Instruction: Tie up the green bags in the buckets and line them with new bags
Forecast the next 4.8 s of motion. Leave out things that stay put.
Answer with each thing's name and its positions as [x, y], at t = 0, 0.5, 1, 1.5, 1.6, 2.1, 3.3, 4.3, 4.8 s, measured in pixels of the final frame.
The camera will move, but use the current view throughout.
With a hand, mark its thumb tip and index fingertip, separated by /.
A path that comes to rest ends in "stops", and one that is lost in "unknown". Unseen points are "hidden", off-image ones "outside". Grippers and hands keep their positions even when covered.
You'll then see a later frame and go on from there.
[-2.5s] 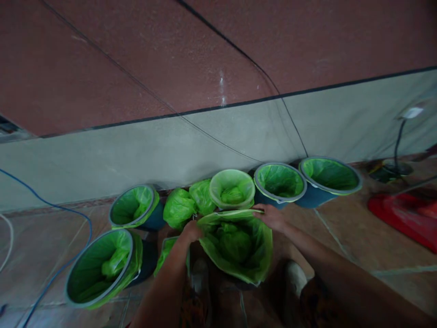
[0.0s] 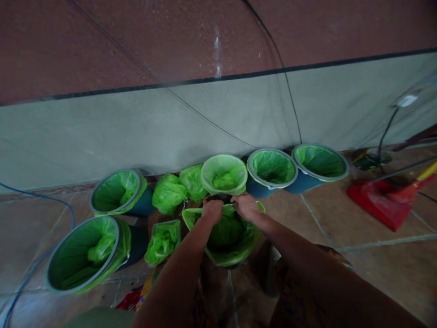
filled green drawstring bag: [225, 234] [226, 232] [228, 225] [231, 224] [230, 225] [228, 222] [228, 228] [231, 231] [226, 228]
left hand: [220, 208]/[223, 207] [211, 200]/[210, 187] [221, 202]/[218, 185] [230, 200]/[227, 192] [230, 197]/[228, 193] [226, 190]/[229, 192] [242, 198]/[242, 206] [249, 216]/[249, 226] [235, 205]/[235, 210]
right hand: [237, 204]/[231, 203] [233, 203]/[229, 198] [222, 266]/[221, 259] [223, 262]/[225, 262] [224, 261]/[226, 263] [220, 248]/[218, 251] [245, 181]/[247, 187] [248, 173]/[247, 177] [233, 211]/[237, 220]

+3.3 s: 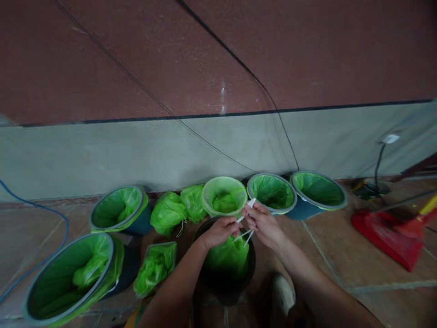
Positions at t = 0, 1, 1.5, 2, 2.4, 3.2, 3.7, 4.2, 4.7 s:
left hand: [242, 223]/[242, 231] [249, 243]/[249, 254] [235, 230]/[235, 235] [236, 233]/[238, 236] [233, 228]/[236, 234] [233, 223]/[234, 223] [230, 222]/[231, 227] [231, 228]/[230, 227] [237, 230]/[236, 232]
right hand: [245, 206]/[247, 212] [248, 199]/[247, 202] [233, 236]/[237, 246] [233, 230]/[236, 233] [233, 229]/[231, 228] [230, 238]/[228, 232] [236, 227]/[233, 234] [232, 232]/[236, 240] unknown

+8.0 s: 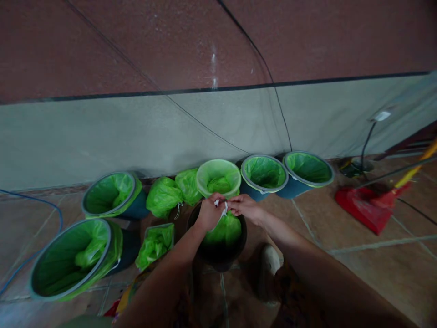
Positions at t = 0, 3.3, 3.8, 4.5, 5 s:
filled green drawstring bag: [223, 229] [163, 191] [163, 197] stops
empty green plastic bag: hidden [161, 242] [161, 242] [151, 228] [150, 202]
left hand: [225, 204]/[226, 202] [166, 203]/[157, 197] [154, 211]/[155, 209] [158, 252]/[148, 242] [165, 249]/[159, 241]
right hand: [223, 204]/[226, 209] [174, 194]/[183, 184] unknown

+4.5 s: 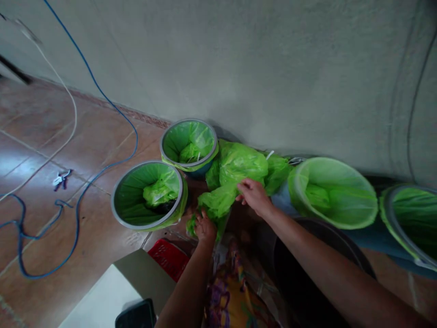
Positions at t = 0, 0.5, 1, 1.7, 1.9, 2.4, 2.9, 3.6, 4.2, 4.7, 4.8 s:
empty green plastic bag: [218, 202] [268, 189] outside hidden hidden hidden hidden hidden hidden hidden hidden
left hand: [210, 225]/[202, 208] [216, 224]/[211, 211] unknown
right hand: [235, 185]/[236, 190] [350, 158]/[352, 165] unknown

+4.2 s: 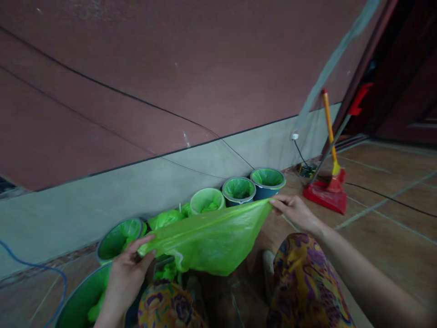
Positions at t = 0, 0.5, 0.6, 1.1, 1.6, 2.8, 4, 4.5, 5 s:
empty green plastic bag: [213, 239] [224, 220] [220, 217] [234, 201] [224, 217] [227, 205] [235, 205] [232, 208] [220, 209]
left hand: [159, 249]/[154, 237] [160, 233]/[161, 232] [168, 227]/[168, 227] [198, 218]/[201, 214] [192, 238]/[195, 234] [173, 247]/[173, 232] [185, 238]/[179, 239] [179, 227]/[176, 227] [163, 242]/[161, 239]
right hand: [267, 201]/[268, 208] [268, 183]/[270, 182] [262, 180]/[263, 172] [197, 210]/[197, 214] [245, 165]/[251, 168] [275, 173]/[281, 176] [286, 182]/[293, 184] [288, 172]/[295, 174] unknown

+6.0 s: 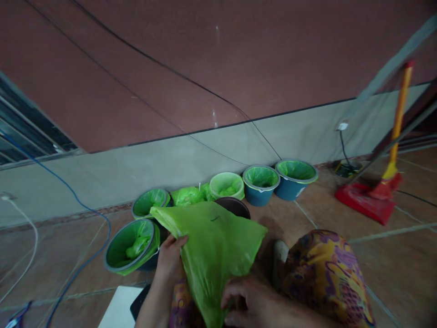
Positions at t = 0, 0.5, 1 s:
empty green plastic bag: [213, 251] [193, 277] [196, 268]
left hand: [190, 239]/[188, 233] [152, 299]/[153, 282] [146, 284]/[144, 272]

